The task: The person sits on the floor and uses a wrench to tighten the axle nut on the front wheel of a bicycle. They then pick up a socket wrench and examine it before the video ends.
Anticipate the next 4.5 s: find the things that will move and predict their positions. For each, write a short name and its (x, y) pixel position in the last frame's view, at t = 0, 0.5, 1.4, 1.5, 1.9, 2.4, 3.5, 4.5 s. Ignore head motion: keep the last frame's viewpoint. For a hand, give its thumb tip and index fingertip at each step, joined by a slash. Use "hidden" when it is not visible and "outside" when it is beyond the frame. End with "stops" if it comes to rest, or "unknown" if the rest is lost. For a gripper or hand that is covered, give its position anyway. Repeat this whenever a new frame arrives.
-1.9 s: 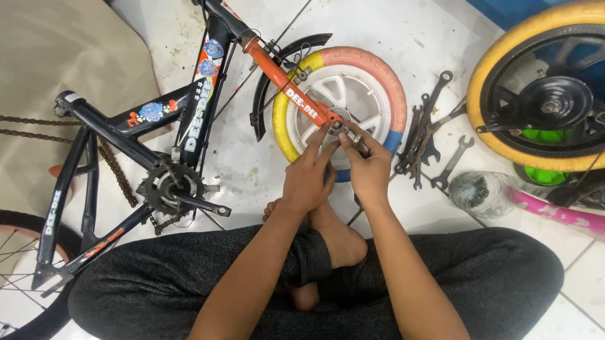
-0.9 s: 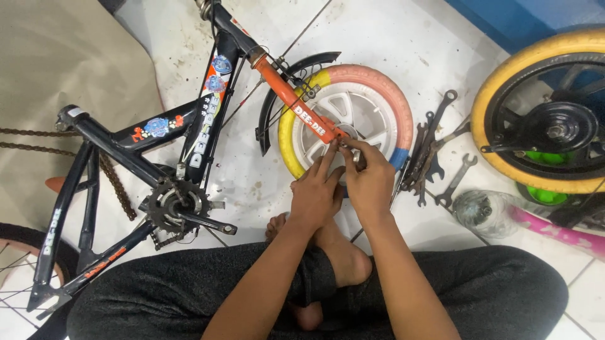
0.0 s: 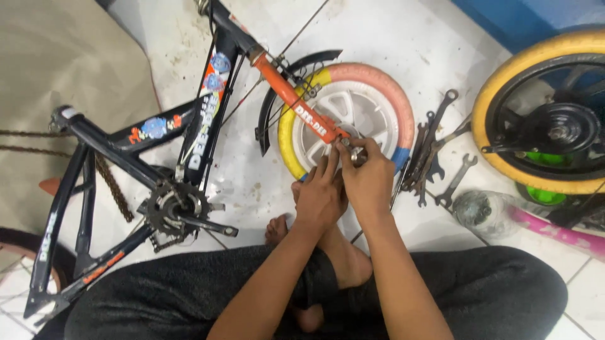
dark worn double-ended ring wrench: (360, 194) (358, 196) (359, 196) (360, 197) (375, 202) (381, 208) (363, 210) (369, 210)
small metal axle washer: (345, 142) (344, 140) (347, 141) (348, 143) (376, 152) (395, 164) (362, 166) (418, 199)
right hand: (338, 147)/(351, 145) (343, 147)/(348, 137) (342, 146)/(352, 143) (342, 149)/(352, 145) (373, 156)/(379, 152) (397, 164)/(391, 164) (356, 168)/(365, 160) (413, 204)/(425, 201)

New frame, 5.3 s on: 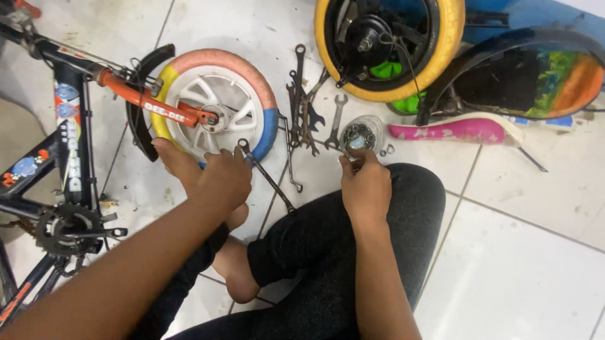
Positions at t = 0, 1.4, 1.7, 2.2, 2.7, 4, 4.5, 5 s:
shiny silver offset ring wrench: (288, 153) (288, 153) (288, 153) (288, 153) (288, 153) (291, 128) (286, 128) (285, 139)
small metal axle washer: (346, 158) (387, 157) (384, 158) (382, 156) (378, 153) hidden hidden hidden
left hand: (242, 179)/(238, 166) (269, 192)/(269, 182) (259, 191)/(258, 181) (257, 193)/(256, 184) (254, 197)/(255, 187) (254, 166)/(257, 166) (268, 173)/(271, 169) (266, 183)/(271, 178)
right hand: (343, 160)/(353, 158) (386, 163)/(392, 160) (384, 161)/(390, 160) (381, 161)/(389, 156) (330, 181)/(337, 181) (287, 147)/(287, 152) (276, 157)/(280, 160) (286, 143)/(277, 144)

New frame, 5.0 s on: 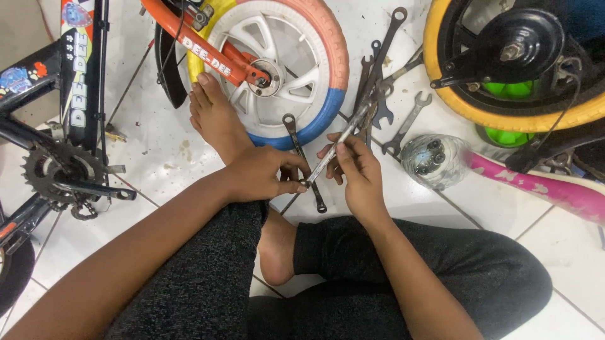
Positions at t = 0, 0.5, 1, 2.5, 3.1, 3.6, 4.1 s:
shiny silver offset ring wrench: (342, 138) (349, 141) (354, 135) (390, 142) (381, 135) (358, 151) (365, 154)
left hand: (304, 185)/(310, 177) (311, 183)/(305, 176) (323, 179)/(320, 171) (311, 135)/(320, 150) (328, 183)/(319, 189) (318, 140)/(330, 133) (317, 148)/(335, 129)
right hand: (343, 145)/(329, 138) (338, 148)/(331, 144) (350, 131)/(352, 135) (436, 153)/(428, 149) (381, 135)/(354, 139) (367, 156)/(355, 139) (366, 163)/(380, 152)

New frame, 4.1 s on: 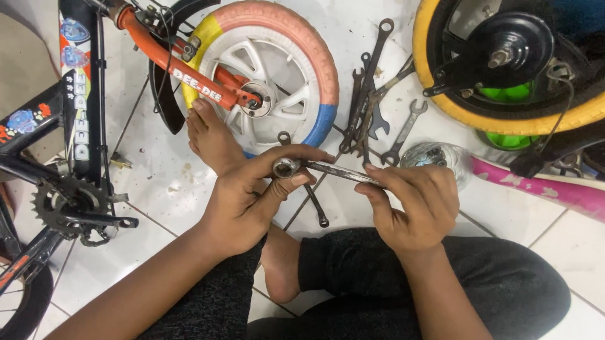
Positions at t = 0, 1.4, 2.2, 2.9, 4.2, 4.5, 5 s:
dark worn double-ended ring wrench: (305, 183) (305, 183) (305, 183) (305, 183) (320, 168) (325, 168) (350, 216)
shiny silver offset ring wrench: (354, 176) (341, 155) (332, 155) stops
long black offset ring wrench: (370, 74) (370, 74) (355, 93) (336, 87) stops
left hand: (303, 175)/(321, 155) (339, 175)/(338, 144) (317, 175)/(328, 159) (314, 177)/(316, 174) (303, 164)/(307, 158) (293, 127)/(316, 119) (289, 233)/(277, 181)
right hand: (359, 183)/(372, 171) (340, 154)/(349, 139) (379, 136)/(380, 115) (340, 149)/(339, 132) (316, 182)/(328, 177) (334, 196)/(343, 182) (526, 231)/(417, 235)

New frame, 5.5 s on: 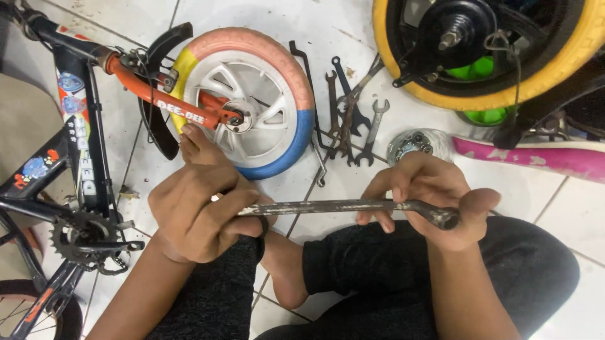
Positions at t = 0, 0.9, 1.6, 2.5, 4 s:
dark worn double-ended ring wrench: (326, 207) (327, 206) (328, 204) (317, 184) (265, 154)
left hand: (257, 228)/(252, 191) (259, 224)/(253, 186) (262, 233)/(257, 199) (265, 208)/(248, 188) (234, 132)/(234, 153)
right hand: (490, 195)/(395, 198) (486, 197)/(416, 210) (466, 160)/(416, 204) (436, 139)/(381, 175) (297, 178)/(287, 152)

